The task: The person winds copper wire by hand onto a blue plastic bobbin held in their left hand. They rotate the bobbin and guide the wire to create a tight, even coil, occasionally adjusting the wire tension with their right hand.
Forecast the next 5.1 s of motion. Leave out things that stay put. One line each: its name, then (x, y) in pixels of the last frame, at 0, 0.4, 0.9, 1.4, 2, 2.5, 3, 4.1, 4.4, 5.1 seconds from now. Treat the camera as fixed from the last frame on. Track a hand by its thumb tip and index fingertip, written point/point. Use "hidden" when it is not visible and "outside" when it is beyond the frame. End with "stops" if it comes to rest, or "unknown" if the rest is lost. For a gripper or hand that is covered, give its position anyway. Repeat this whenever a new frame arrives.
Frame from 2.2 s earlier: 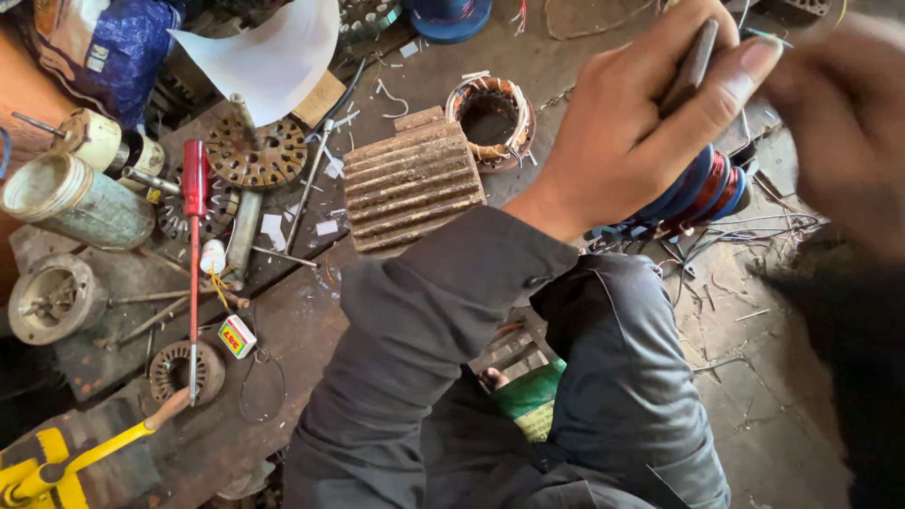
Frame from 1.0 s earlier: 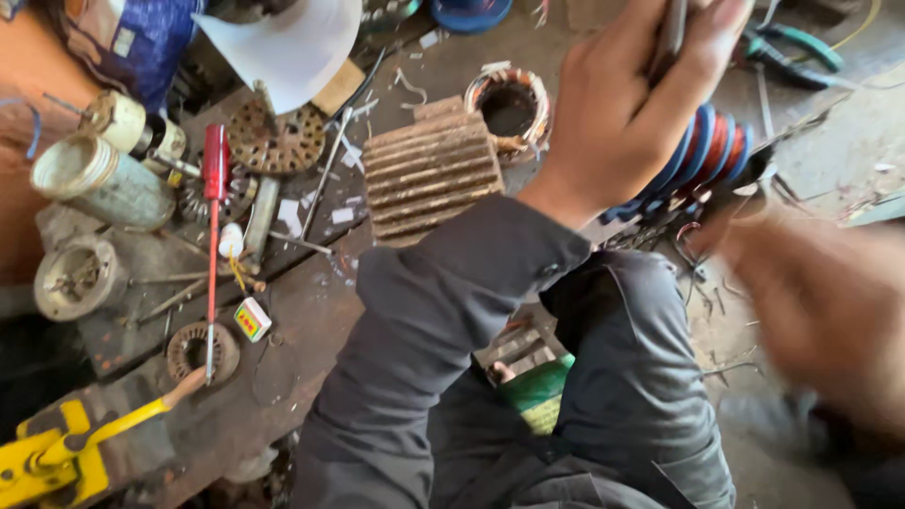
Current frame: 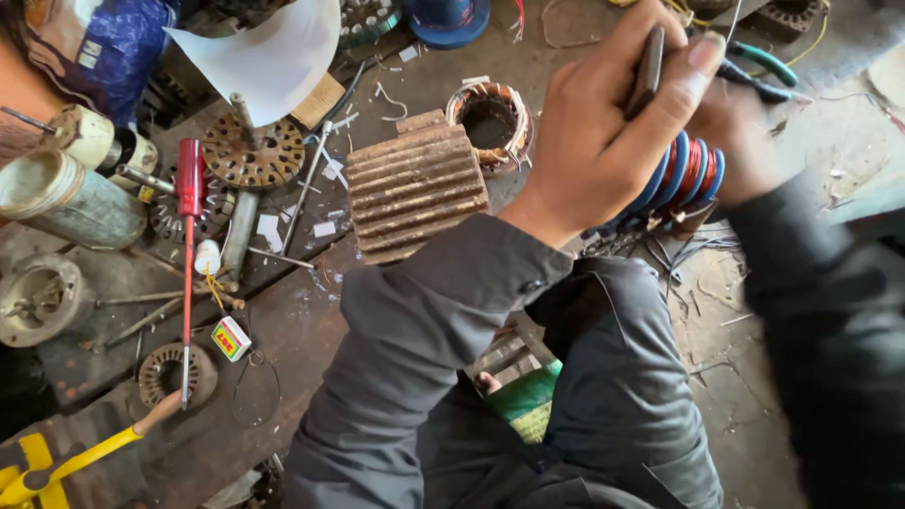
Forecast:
blue plastic bobbin with metal bar: (656, 178) (658, 164) (676, 178) (674, 204) (673, 196) (670, 150) (675, 153) (689, 171) (713, 168) (704, 170)
copper wire strand: (642, 257) (688, 256) (607, 253) (636, 198) (685, 108) (628, 265) (612, 215) (683, 142) stops
left hand: (719, 45)/(675, 87) (704, 45)/(666, 79) (720, 60)/(681, 93) (744, 66)/(696, 101) (720, 67)/(681, 86) (697, 9)/(659, 47) (705, 12)/(663, 61) (689, 50)/(663, 84) (719, 44)/(687, 91) (721, 52)/(685, 98)
right hand: (656, 144)/(643, 114) (726, 297)/(703, 268) (617, 284)/(610, 275) (633, 184)/(620, 174) (731, 99)/(717, 92) (669, 307)/(657, 291) (617, 228)/(611, 207) (716, 171)/(697, 162) (624, 211)/(617, 199) (639, 196)/(636, 177)

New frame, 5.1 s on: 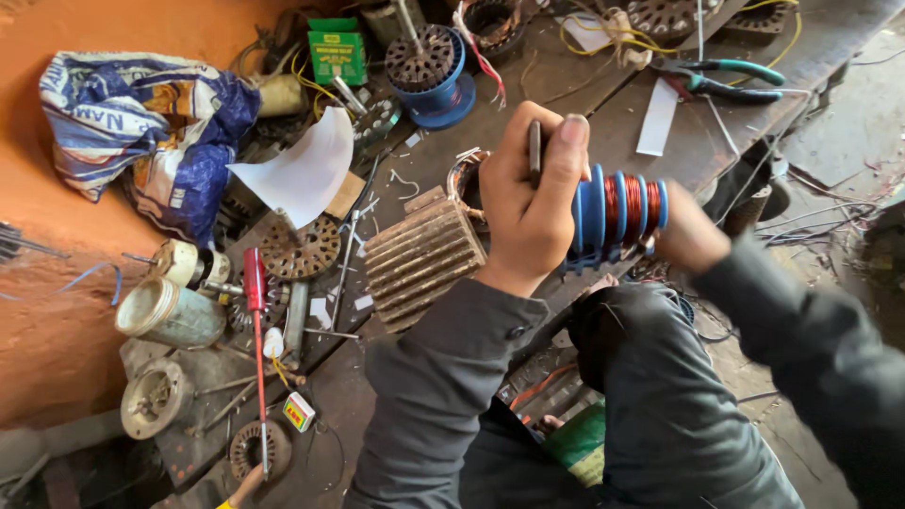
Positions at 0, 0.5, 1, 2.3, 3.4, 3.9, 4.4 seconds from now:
blue plastic bobbin with metal bar: (602, 215) (604, 226) (590, 194) (582, 200) (599, 214) (588, 197) (600, 209)
copper wire strand: (602, 181) (598, 180) (610, 292) (596, 272) (614, 170) (628, 268) hidden
left hand: (576, 128)/(572, 162) (568, 135)/(568, 159) (536, 109)/(541, 136) (546, 115)/(548, 148) (580, 133)/(573, 165) (553, 123)/(553, 151) (600, 132)/(582, 160)
right hand: (609, 229)/(602, 213) (618, 167)/(615, 160) (627, 357)/(622, 335) (598, 314)/(605, 307) (628, 142)/(620, 128) (661, 301)/(650, 293) (620, 135)/(618, 134)

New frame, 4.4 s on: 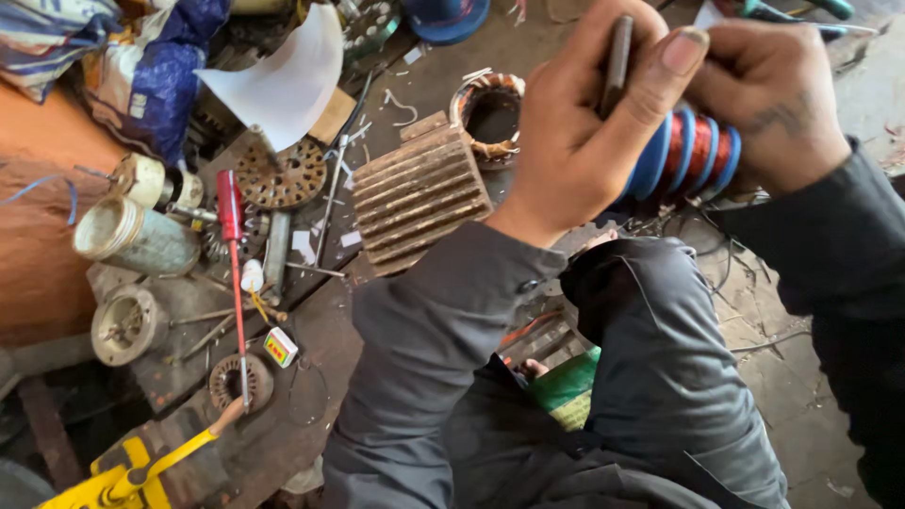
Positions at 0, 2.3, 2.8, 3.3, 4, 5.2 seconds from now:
blue plastic bobbin with metal bar: (667, 156) hidden hidden (651, 97) (660, 109) (647, 128)
copper wire strand: hidden (647, 178) (640, 154) (650, 193) (653, 162) (680, 160)
right hand: (684, 65)/(678, 65) (650, 179)/(648, 172) (632, 171)/(621, 156) (699, 228)/(681, 220) (667, 104)/(651, 112) (652, 111)/(645, 99)

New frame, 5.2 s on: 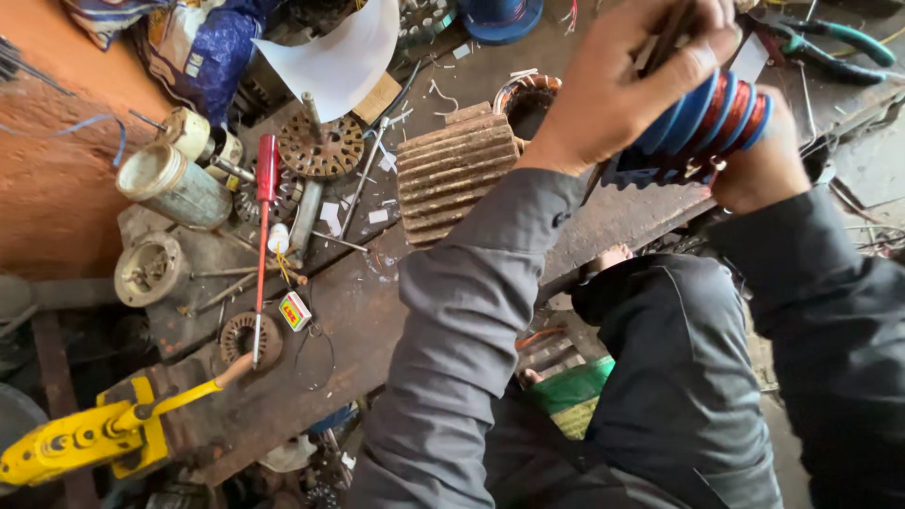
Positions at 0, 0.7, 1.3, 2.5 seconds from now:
copper wire strand: (707, 170) (657, 179) (747, 121) (648, 197)
left hand: (728, 40)/(717, 27) outside/(681, 24) outside/(687, 15) outside/(672, 10)
right hand: (686, 119)/(681, 108) (669, 178)/(667, 173) (783, 125)/(788, 125) (641, 233)/(635, 207)

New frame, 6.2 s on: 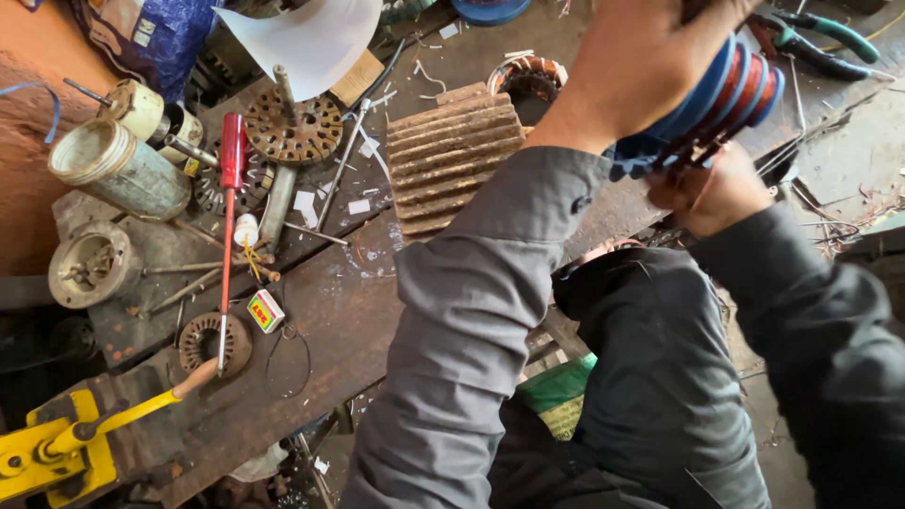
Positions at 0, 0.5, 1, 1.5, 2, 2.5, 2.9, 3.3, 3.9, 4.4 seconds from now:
blue plastic bobbin with metal bar: (696, 99) (696, 96) (702, 98) (704, 110) (707, 82) (707, 114) (712, 99) (688, 122) (701, 108) (704, 100)
copper wire strand: (703, 187) (729, 164) (663, 170) (665, 175) (669, 181) (662, 200) (658, 216) (693, 164) (752, 79) (646, 193)
left hand: outside/(737, 0) outside outside outside outside outside outside (761, 8)/outside outside (748, 9)/(747, 3)
right hand: (664, 184)/(659, 161) (763, 178)/(759, 170) (667, 154)/(658, 152) (779, 16)/(771, 13) (695, 237)/(682, 221) (702, 100)/(689, 88) (683, 264)/(666, 248) (710, 96)/(702, 76) (782, 67)/(776, 75) (639, 212)/(632, 220)

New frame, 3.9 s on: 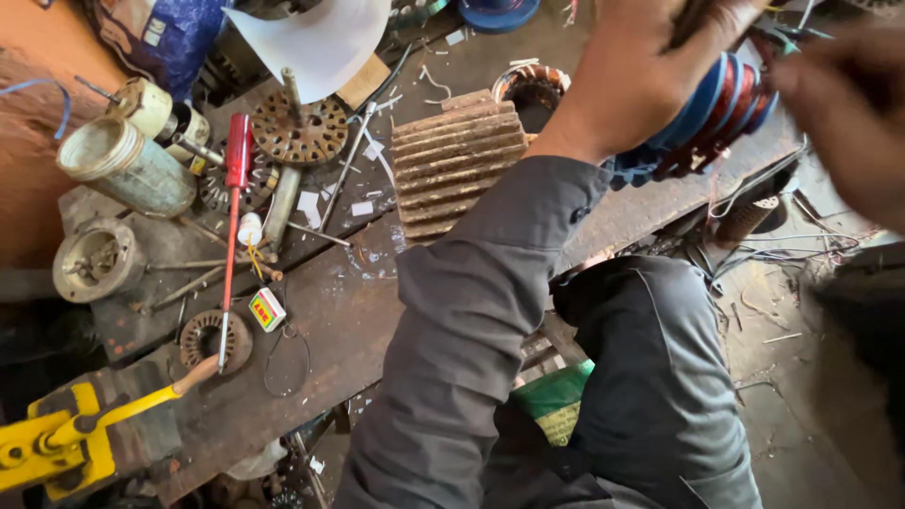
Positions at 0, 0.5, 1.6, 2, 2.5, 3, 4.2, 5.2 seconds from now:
blue plastic bobbin with metal bar: (696, 110) (699, 102) (698, 118) (694, 123) (711, 114) (714, 76) (646, 88) (643, 90)
copper wire strand: (747, 82) (641, 193) (719, 160) (698, 201) (662, 177) (630, 156) (621, 188) (655, 146)
left hand: (747, 0)/outside (743, 13)/(743, 6) outside/(726, 9) outside/(747, 12) outside/(747, 15) (759, 76)/(736, 9) (669, 58)/(658, 10) (665, 56)/(656, 29)
right hand: (776, 70)/(770, 78) (634, 213)/(627, 220) (760, 165)/(736, 154) (686, 107)/(674, 101) (624, 184)/(628, 194) (617, 169)/(616, 152) (629, 228)/(629, 208) (657, 175)/(670, 159)

